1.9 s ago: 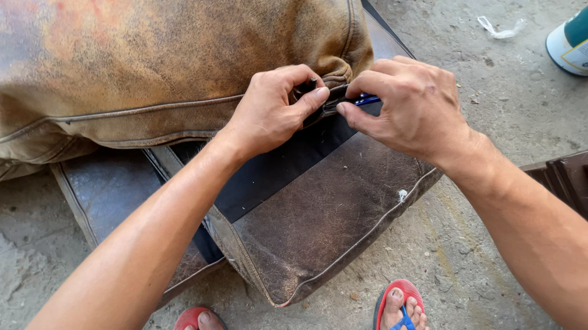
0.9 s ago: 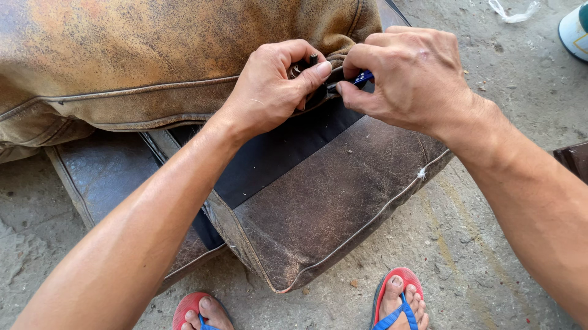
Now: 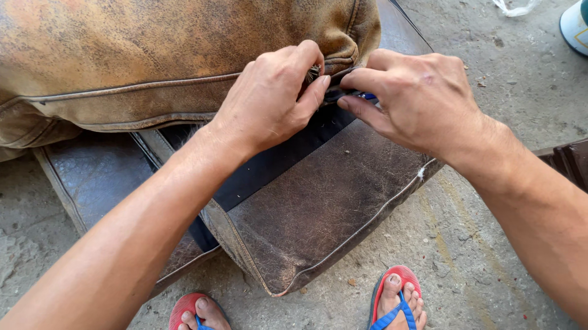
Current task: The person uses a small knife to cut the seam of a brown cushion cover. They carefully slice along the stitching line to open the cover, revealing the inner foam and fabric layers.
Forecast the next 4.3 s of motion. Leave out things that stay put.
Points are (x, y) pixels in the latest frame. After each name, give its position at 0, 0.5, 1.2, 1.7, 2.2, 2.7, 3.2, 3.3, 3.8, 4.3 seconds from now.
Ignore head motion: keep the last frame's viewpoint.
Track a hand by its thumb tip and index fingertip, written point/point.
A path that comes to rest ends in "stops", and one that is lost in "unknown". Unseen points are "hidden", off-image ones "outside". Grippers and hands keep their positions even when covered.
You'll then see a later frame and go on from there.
blue-handled thread snips: (364, 95) (362, 95) (352, 90) (363, 93) (365, 120) (367, 119) (367, 120) (367, 121) (367, 120) (364, 125)
worn tan leather cushion: (175, 50) (173, 49) (170, 50) (170, 52) (176, 57) (178, 60) stops
left hand: (326, 78)/(313, 69) (321, 86)/(303, 83) (312, 70)/(290, 91) (311, 90)/(293, 99) (322, 151)/(301, 159) (320, 157)/(306, 163) (321, 157)/(307, 163) (322, 156)/(307, 163) (324, 156)/(308, 163) (313, 164)/(302, 168)
right hand: (341, 105)/(350, 86) (340, 100)/(355, 91) (333, 95)/(348, 82) (345, 96)/(364, 88) (341, 128)/(348, 114) (341, 122)/(350, 110) (343, 121)/(349, 113) (343, 124)/(351, 114) (341, 120)/(349, 114) (339, 125)/(345, 118)

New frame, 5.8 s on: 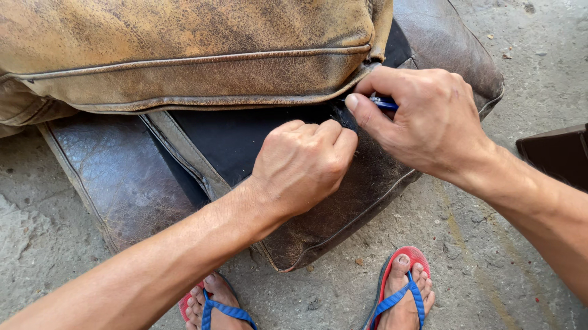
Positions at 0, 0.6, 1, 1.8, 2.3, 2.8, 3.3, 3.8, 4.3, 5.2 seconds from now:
blue-handled thread snips: (380, 103) (376, 107) (375, 107) (379, 103) (385, 88) (382, 79) (378, 83) (369, 85) (375, 84) (378, 87)
worn tan leather cushion: (184, 30) (189, 31) (191, 30) (197, 27) (195, 29) (193, 32) (192, 32) (192, 28) (188, 31) (193, 29)
left hand: (342, 151)/(334, 154) (343, 154)/(334, 157) (344, 155)/(337, 157) (325, 78)/(296, 101) (362, 54)/(335, 70) (362, 47)/(333, 70) (353, 47)/(325, 72) (353, 45)/(326, 70) (349, 39)/(314, 68) (351, 47)/(321, 72)
right hand: (352, 100)/(363, 94) (347, 102)/(359, 98) (346, 103)/(359, 98) (354, 112)/(367, 84) (354, 91)/(377, 80) (352, 82)/(378, 69) (354, 89)/(364, 72) (349, 91)/(361, 71) (349, 91)/(355, 72) (351, 93)/(370, 72)

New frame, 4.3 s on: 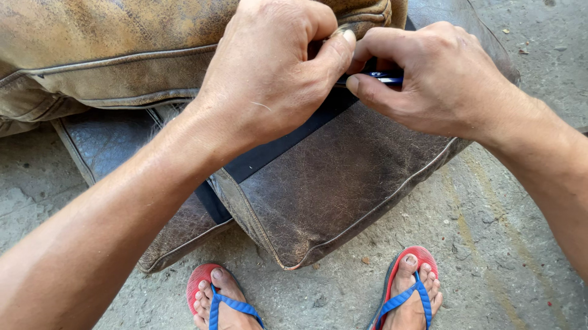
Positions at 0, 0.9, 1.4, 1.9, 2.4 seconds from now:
blue-handled thread snips: (381, 78) (384, 81) (380, 78) (377, 72) (400, 77)
left hand: (353, 30)/(318, 61) (356, 39)/(325, 65) (369, 23)/(345, 47) (380, 27)/(348, 51) (400, 40)/(370, 60)
right hand: (354, 85)/(361, 65) (357, 87)/(377, 65) (354, 85)/(363, 60) (354, 81)/(369, 59) (368, 84)/(380, 59)

